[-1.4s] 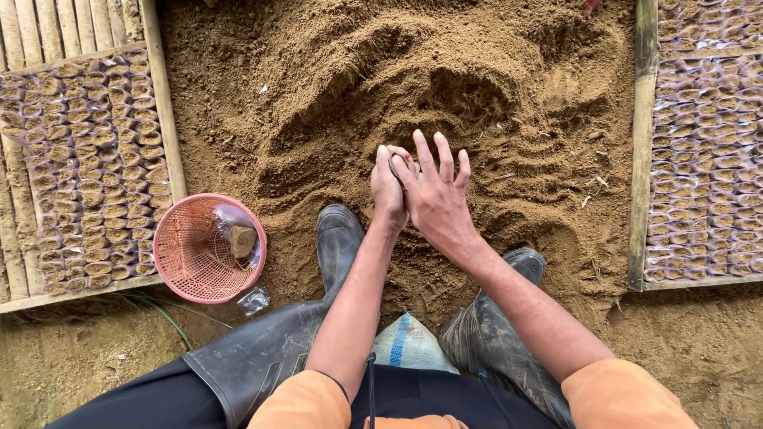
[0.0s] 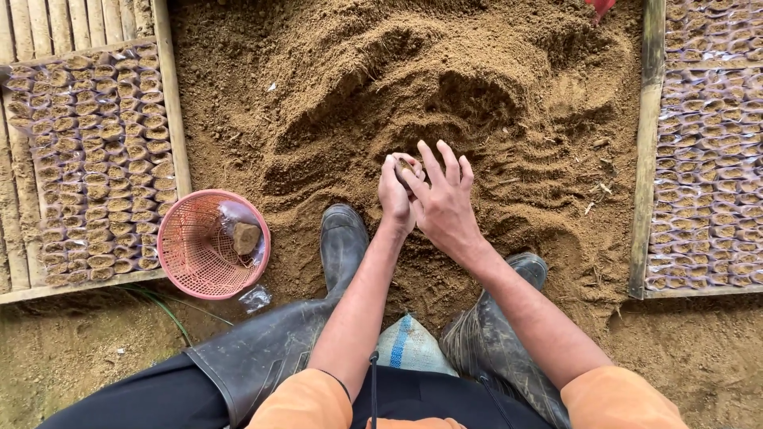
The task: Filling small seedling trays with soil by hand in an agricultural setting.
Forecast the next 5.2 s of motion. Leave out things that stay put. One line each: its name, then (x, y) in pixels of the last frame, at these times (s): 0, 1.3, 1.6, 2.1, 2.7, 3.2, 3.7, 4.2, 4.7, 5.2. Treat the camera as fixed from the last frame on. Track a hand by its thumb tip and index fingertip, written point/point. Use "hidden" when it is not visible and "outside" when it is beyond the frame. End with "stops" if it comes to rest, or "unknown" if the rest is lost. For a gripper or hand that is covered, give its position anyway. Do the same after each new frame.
right hand: (426, 194)/(406, 173) (429, 187)/(408, 163) (421, 188)/(404, 165) (422, 186)/(404, 159) (425, 188)/(405, 160) (429, 186)/(401, 165) (444, 189)/(410, 156) (431, 187)/(400, 163) (429, 188)/(400, 160) (442, 188)/(404, 156)

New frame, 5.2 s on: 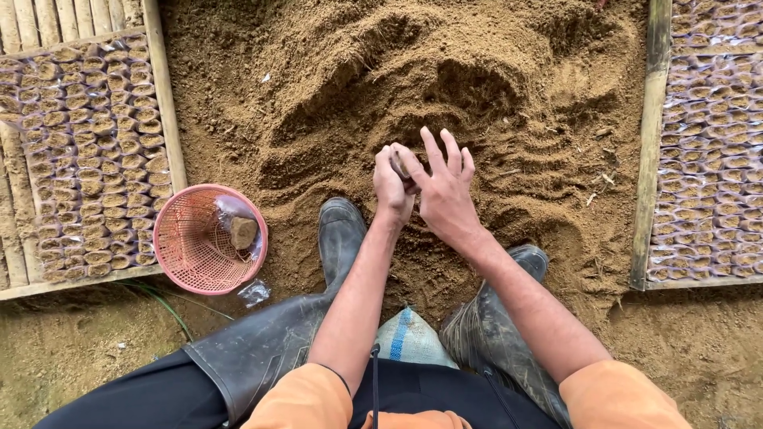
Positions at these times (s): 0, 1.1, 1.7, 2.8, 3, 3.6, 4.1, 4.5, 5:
right hand: (440, 181)/(401, 149) (424, 180)/(400, 154) (426, 181)/(400, 154) (427, 173)/(396, 153) (429, 172)/(397, 154) (427, 174)/(401, 153) (429, 178)/(400, 154) (444, 175)/(409, 138) (425, 168)/(398, 154)

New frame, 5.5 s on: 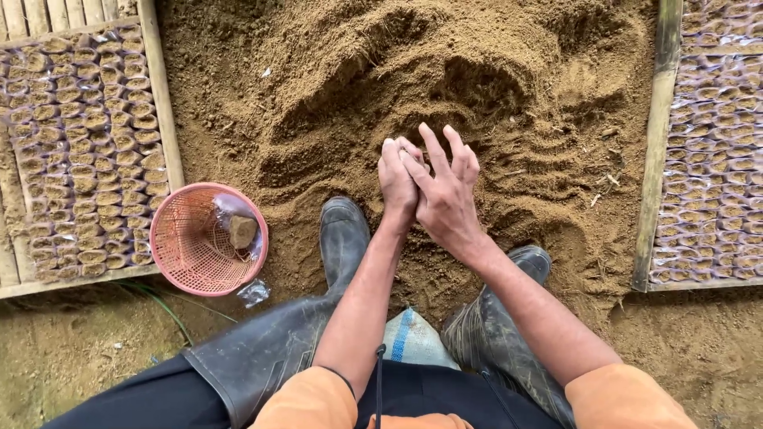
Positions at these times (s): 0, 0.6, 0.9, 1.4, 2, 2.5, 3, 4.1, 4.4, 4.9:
small soil-filled plastic seedling bag: (407, 161) (356, 157) (358, 158) (391, 162) (408, 163) (412, 164) (411, 165) (422, 162) (418, 161) (410, 160)
left hand: (393, 141)/(419, 154) (335, 142)/(359, 146) (339, 143)/(361, 146) (371, 145)/(395, 147) (392, 144)/(419, 146) (391, 145)/(417, 151) (398, 145)/(425, 161) (412, 137)/(432, 154) (407, 136)/(428, 154) (399, 134)/(422, 151)
right hand: (426, 175)/(404, 159) (421, 201)/(417, 177) (442, 170)/(442, 156) (462, 161)/(449, 142) (430, 184)/(412, 153) (440, 175)/(423, 143) (430, 178)/(408, 156) (432, 166)/(425, 172) (440, 166)/(423, 175) (442, 178)/(408, 154)

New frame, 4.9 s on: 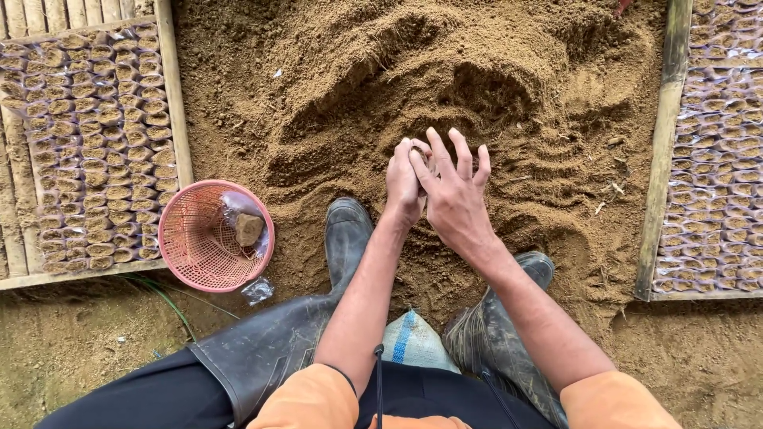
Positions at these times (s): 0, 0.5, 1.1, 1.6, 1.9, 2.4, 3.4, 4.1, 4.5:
small soil-filled plastic seedling bag: (416, 162) (418, 163) (417, 162) (395, 157) (386, 156) (386, 158) (419, 165) stops
left hand: (406, 137)/(428, 154) (403, 139)/(428, 155) (405, 137)/(429, 157) (377, 133)/(404, 147) (370, 134)/(392, 149) (372, 138)/(393, 150) (402, 147)/(426, 152) (409, 144)/(430, 160) (405, 140)/(431, 158)
right hand: (448, 181)/(415, 156) (451, 178)/(416, 153) (442, 171)/(417, 156) (449, 171)/(446, 128) (412, 211)/(414, 178) (457, 155)/(451, 147) (439, 176)/(426, 145) (434, 182)/(418, 156) (428, 182)/(415, 156)

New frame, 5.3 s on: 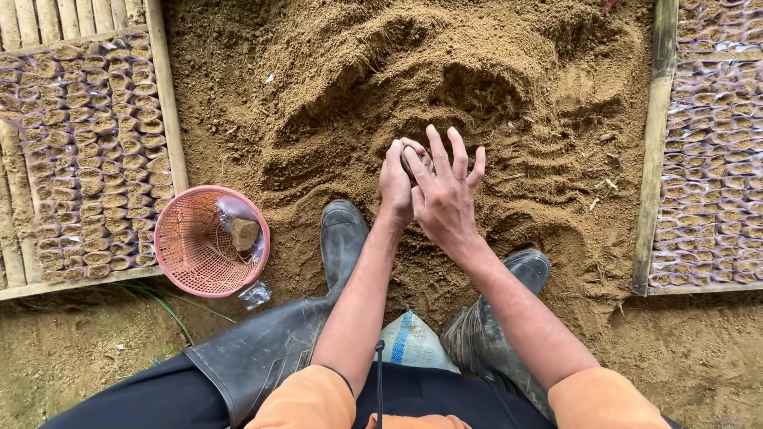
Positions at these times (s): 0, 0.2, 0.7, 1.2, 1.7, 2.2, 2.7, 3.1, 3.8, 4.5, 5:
small soil-filled plastic seedling bag: (408, 164) (406, 163) (406, 163) (406, 164) (420, 171) (423, 172) (424, 175) (426, 175) (393, 167) (391, 168) (370, 160)
left hand: (395, 140)/(422, 153) (393, 141)/(419, 148) (393, 140)/(417, 146) (392, 144)/(414, 148) (408, 150)/(429, 161) (413, 152)/(433, 163) (416, 155)/(433, 169) (413, 157)/(433, 166) (379, 147)/(397, 153) (378, 148)/(396, 154) (356, 143)/(373, 148)
right hand: (427, 180)/(409, 154) (425, 182)/(406, 155) (427, 183)/(407, 148) (418, 165)/(410, 160) (426, 163)/(426, 162) (427, 165)/(433, 168) (434, 169)/(436, 171) (444, 161)/(440, 166) (455, 170)/(457, 156) (446, 178)/(444, 168) (428, 190)/(421, 182)

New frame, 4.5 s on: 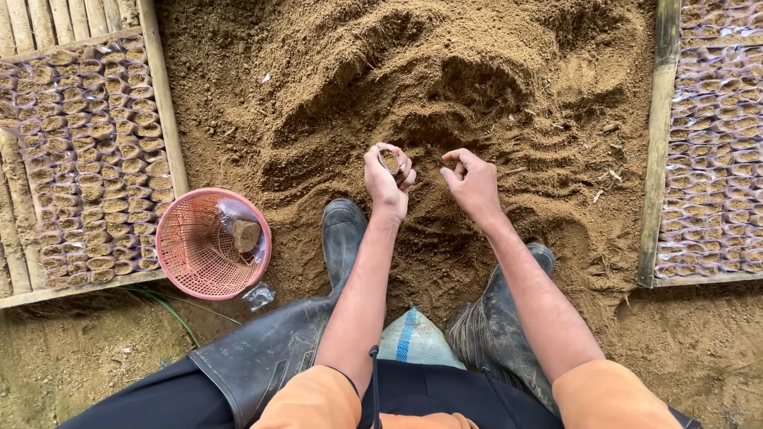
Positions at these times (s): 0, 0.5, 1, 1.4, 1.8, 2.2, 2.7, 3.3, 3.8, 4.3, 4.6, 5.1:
small soil-filled plastic seedling bag: (390, 164) (368, 157) (381, 160) (404, 164) (403, 161) (406, 162) (406, 160) (410, 162) (405, 164) (405, 160) (409, 162) (416, 161)
left hand: (376, 145)/(394, 150) (354, 139)/(371, 144) (370, 143)/(386, 148) (390, 145)/(411, 152) (393, 145)/(421, 152) (398, 144)/(423, 153) (394, 144)/(418, 149) (394, 144)/(417, 151) (396, 145)/(422, 156) (398, 141)/(420, 155) (387, 146)/(413, 144) (368, 159)/(392, 132)
right hand: (446, 172)/(443, 163) (428, 185)/(421, 178) (458, 152)/(449, 146) (434, 157)/(432, 124) (405, 177)/(403, 150) (406, 179)/(402, 154) (408, 176)/(410, 151) (405, 178)/(407, 158) (403, 182)/(405, 152) (402, 185)/(405, 155) (400, 181)/(405, 148) (411, 173)/(415, 153)

